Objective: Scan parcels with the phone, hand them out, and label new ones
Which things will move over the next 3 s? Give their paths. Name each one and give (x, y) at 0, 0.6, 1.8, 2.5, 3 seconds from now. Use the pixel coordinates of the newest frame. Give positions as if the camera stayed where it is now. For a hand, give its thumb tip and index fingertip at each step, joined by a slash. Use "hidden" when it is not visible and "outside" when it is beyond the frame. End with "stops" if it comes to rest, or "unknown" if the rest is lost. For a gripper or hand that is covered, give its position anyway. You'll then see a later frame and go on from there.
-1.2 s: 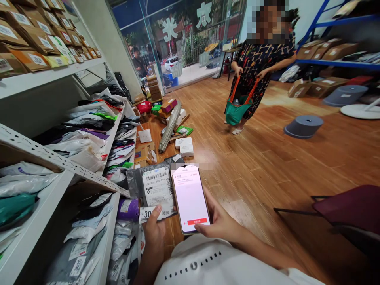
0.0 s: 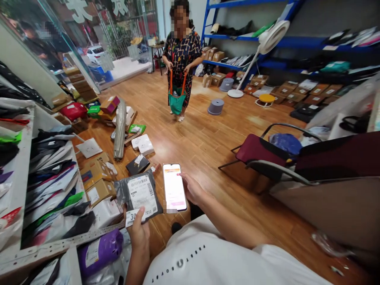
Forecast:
smartphone: (174, 188) (202, 124) (185, 85) (190, 72) (185, 70)
dark gray mailer bag with white label: (139, 197) (173, 132) (170, 81) (175, 72) (170, 70)
left hand: (142, 204)/(129, 197) (177, 135)/(167, 133) (170, 81)/(164, 82) (176, 71)/(173, 75) (172, 69)/(169, 72)
right hand: (177, 174)/(172, 174) (203, 116)/(200, 118) (185, 78)/(184, 83) (190, 70)/(185, 71) (185, 68)/(181, 70)

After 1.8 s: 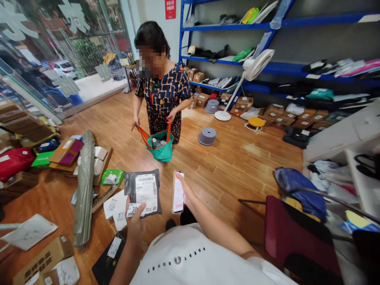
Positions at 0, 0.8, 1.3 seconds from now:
smartphone: (178, 192) (179, 133) (170, 130)
dark gray mailer bag with white label: (143, 193) (153, 141) (145, 135)
left hand: (143, 200)/(132, 190) (156, 142)/(150, 144) (148, 136)/(144, 138)
right hand: (176, 172)/(173, 181) (178, 128)/(171, 132) (170, 125)/(163, 128)

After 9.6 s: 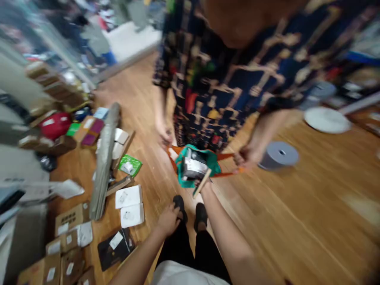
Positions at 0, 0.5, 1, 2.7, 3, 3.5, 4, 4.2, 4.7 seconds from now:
smartphone: hidden hidden (118, 183) (129, 161) (129, 163) (129, 165) (127, 165) stops
left hand: (177, 216)/(177, 203) (139, 240)/(139, 229) (115, 198)/(118, 193) (133, 177)/(133, 178) (134, 175)/(134, 176) (125, 167)/(129, 163) (124, 167)/(127, 163) stops

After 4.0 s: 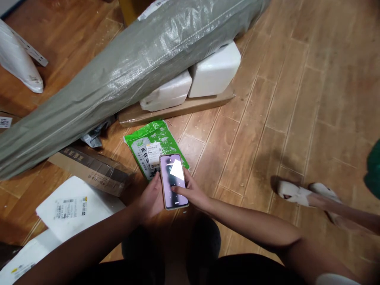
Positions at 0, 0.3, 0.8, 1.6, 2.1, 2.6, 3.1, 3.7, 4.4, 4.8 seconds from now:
smartphone: (174, 181) (174, 182) (169, 185) (166, 184) (173, 192) (176, 193) (174, 198) (168, 192) stops
left hand: (163, 170)/(182, 171) (163, 172)/(182, 170) (155, 174)/(176, 173) (160, 209)/(167, 171) (166, 217)/(173, 178) (171, 218)/(173, 181) (165, 221)/(172, 184) (161, 215)/(165, 179) (160, 216)/(164, 180) (160, 213)/(163, 179)
right hand: (170, 188)/(174, 171) (171, 185)/(174, 169) (183, 188)/(180, 157) (172, 207)/(164, 180) (177, 191)/(179, 160) (173, 168)/(179, 169) (175, 175)/(177, 171) (175, 207)/(172, 185) (171, 215)/(165, 188) (175, 192)/(169, 178)

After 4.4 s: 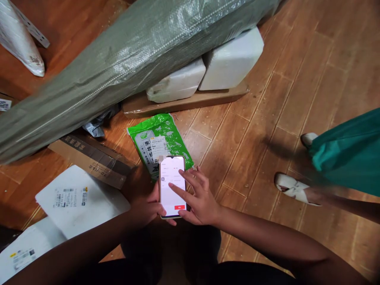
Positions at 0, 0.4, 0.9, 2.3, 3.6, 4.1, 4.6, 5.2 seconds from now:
smartphone: (173, 187) (173, 186) (173, 186) (173, 193) (165, 181) (168, 186) (176, 200) (183, 210)
left hand: (165, 213)/(169, 175) (164, 210)/(167, 175) (164, 195)/(168, 172) (169, 211)/(170, 183) (159, 198)/(163, 172) (160, 202)/(165, 174) (168, 214)/(173, 187) (173, 224)/(178, 194)
right hand: (177, 214)/(172, 185) (181, 189)/(176, 174) (180, 194)/(176, 173) (178, 200)/(175, 181) (172, 180)/(165, 169) (176, 209)/(171, 168) (184, 216)/(176, 185) (179, 183)/(185, 176)

